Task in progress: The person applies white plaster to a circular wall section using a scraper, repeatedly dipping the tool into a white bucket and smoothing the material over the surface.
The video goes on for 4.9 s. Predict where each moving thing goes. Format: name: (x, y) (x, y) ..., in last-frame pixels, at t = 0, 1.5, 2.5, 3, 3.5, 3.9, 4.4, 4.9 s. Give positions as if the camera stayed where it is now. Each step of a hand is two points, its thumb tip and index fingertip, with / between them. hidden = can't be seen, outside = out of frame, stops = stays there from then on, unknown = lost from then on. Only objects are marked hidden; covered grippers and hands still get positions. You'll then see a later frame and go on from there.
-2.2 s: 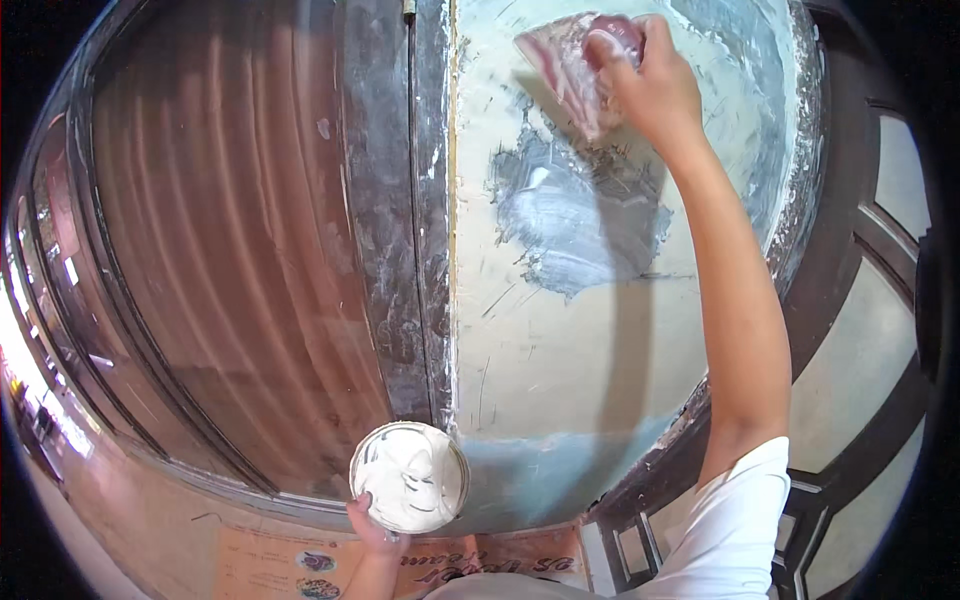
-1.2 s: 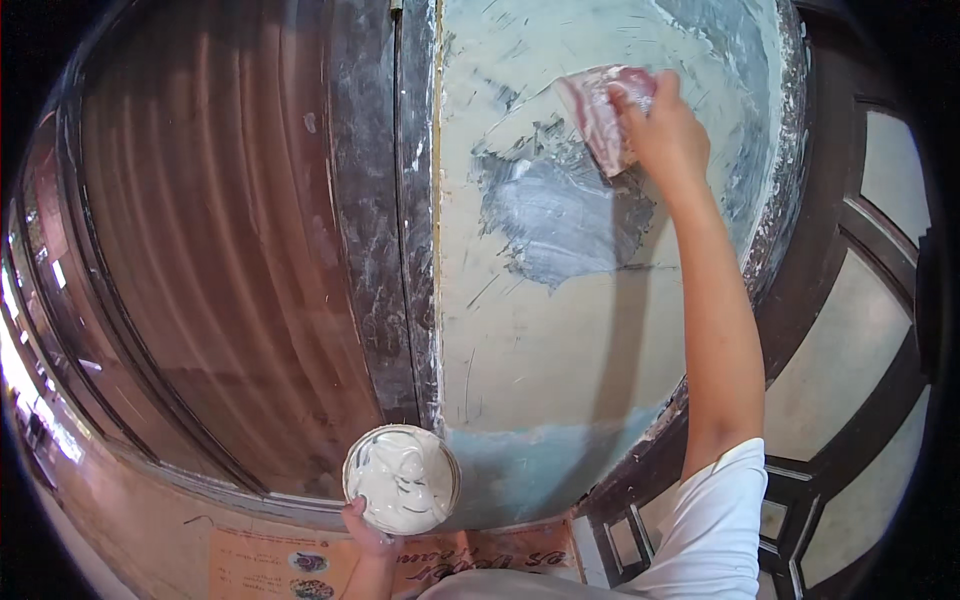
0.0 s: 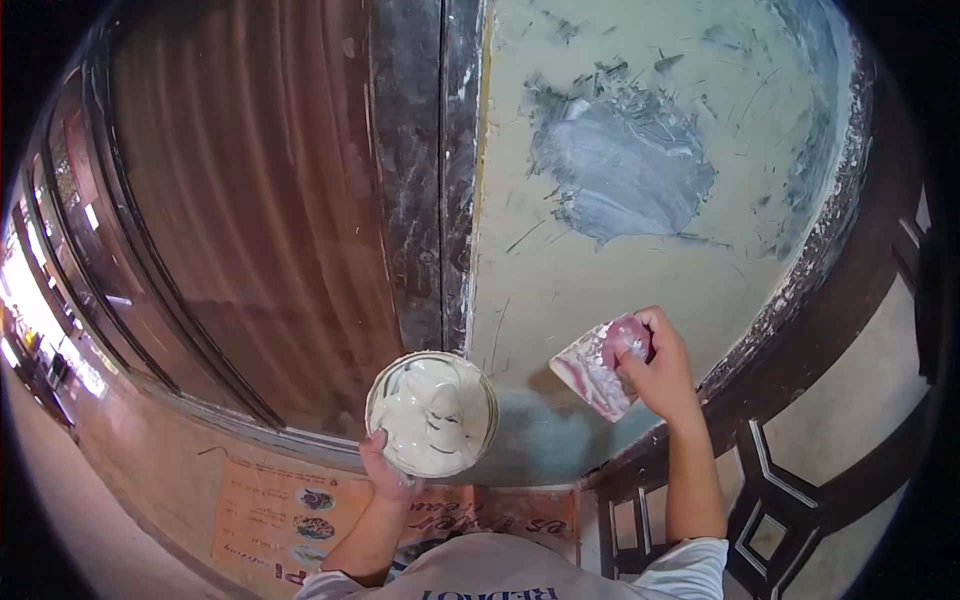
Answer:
white plaster bucket: (430, 414) (531, 421) (484, 425) (447, 405) (440, 387) (428, 388) (413, 393) (423, 396)
red plaster-covered scraper: (603, 364) (622, 404) (634, 332) (609, 274) (590, 256) (611, 283) (642, 313) (684, 272)
left hand: (373, 433)/(400, 395) (490, 444)/(495, 409) (430, 447)/(448, 400) (392, 422)/(419, 376) (384, 392)/(415, 357) (371, 389)/(405, 358) (358, 394)/(393, 362) (369, 397)/(404, 365)
right hand: (616, 348)/(626, 329) (641, 413)/(646, 399) (643, 342)/(659, 312) (610, 274)/(642, 262) (592, 257)/(628, 245) (615, 278)/(645, 277) (650, 306)/(668, 309) (681, 263)/(704, 270)

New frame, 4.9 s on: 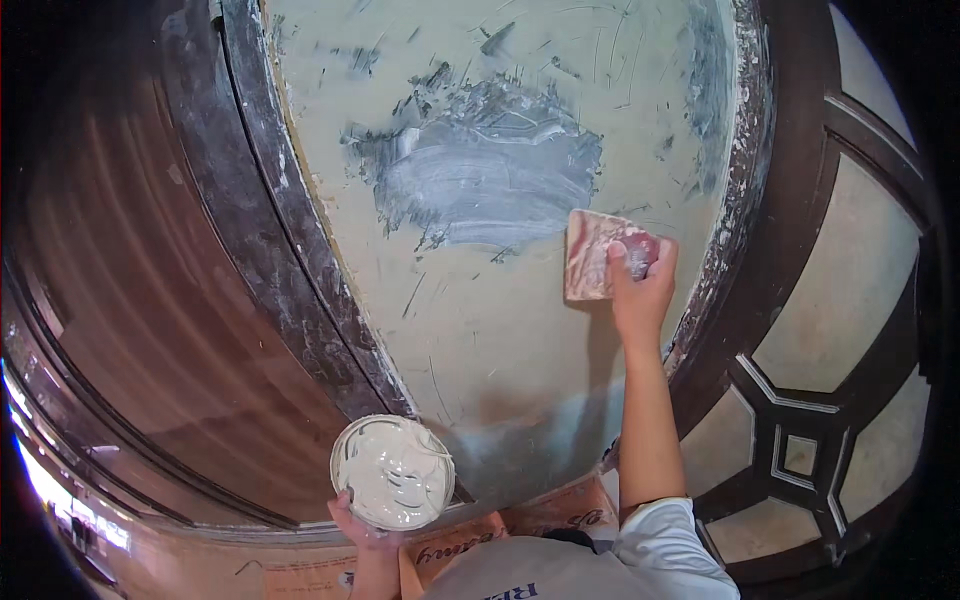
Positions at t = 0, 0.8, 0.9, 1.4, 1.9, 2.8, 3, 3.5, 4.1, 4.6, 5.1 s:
white plaster bucket: (391, 472) (446, 450) (451, 449) hidden hidden (456, 451) (473, 447) (492, 434) (523, 422) (516, 423) (487, 440)
red plaster-covered scraper: (606, 255) (621, 215) (645, 198) (621, 186) (538, 260) (623, 294) (579, 375) (607, 367) (610, 366) (600, 351) (569, 349)
left hand: (340, 493)/(363, 448) (396, 479)/(411, 432) (400, 479)/(415, 432) unknown
right hand: (598, 249)/(627, 242) (626, 202)/(652, 190) (647, 187)/(671, 182) (612, 193)/(633, 172) (561, 243)/(577, 216) (631, 285)/(645, 274) (584, 361)/(589, 335) (622, 356)/(609, 319) (629, 346)/(610, 318) (625, 345)/(617, 328) (587, 351)/(590, 333)

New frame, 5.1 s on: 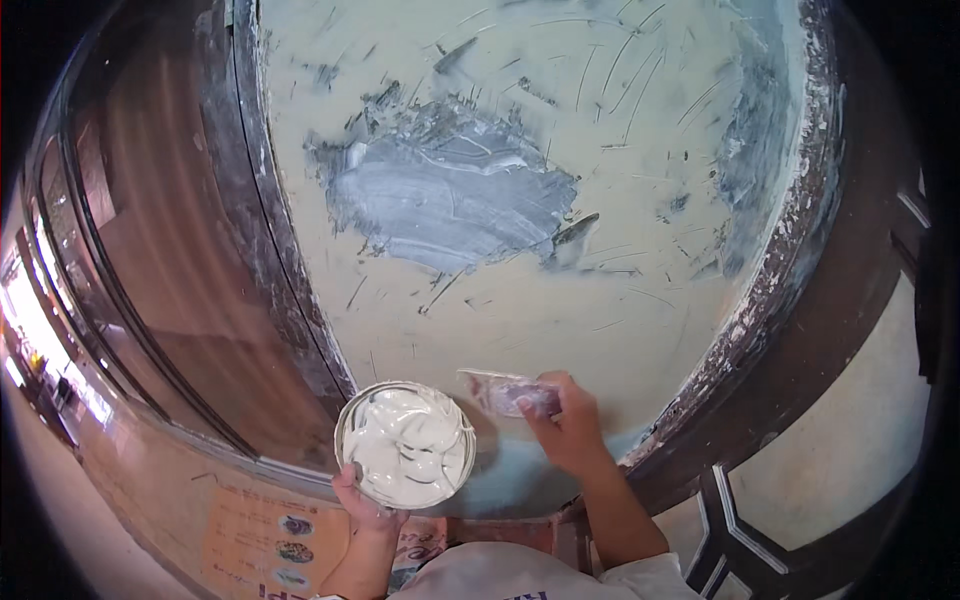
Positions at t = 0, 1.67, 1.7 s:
white plaster bucket: (405, 446) (373, 430) (373, 430)
red plaster-covered scraper: (509, 394) (633, 273) (639, 265)
left hand: (340, 466)/(370, 424) (312, 440)/(343, 408) (312, 439)/(344, 408)
right hand: (526, 403)/(539, 386) (610, 323)/(616, 291) (607, 316)/(614, 283)

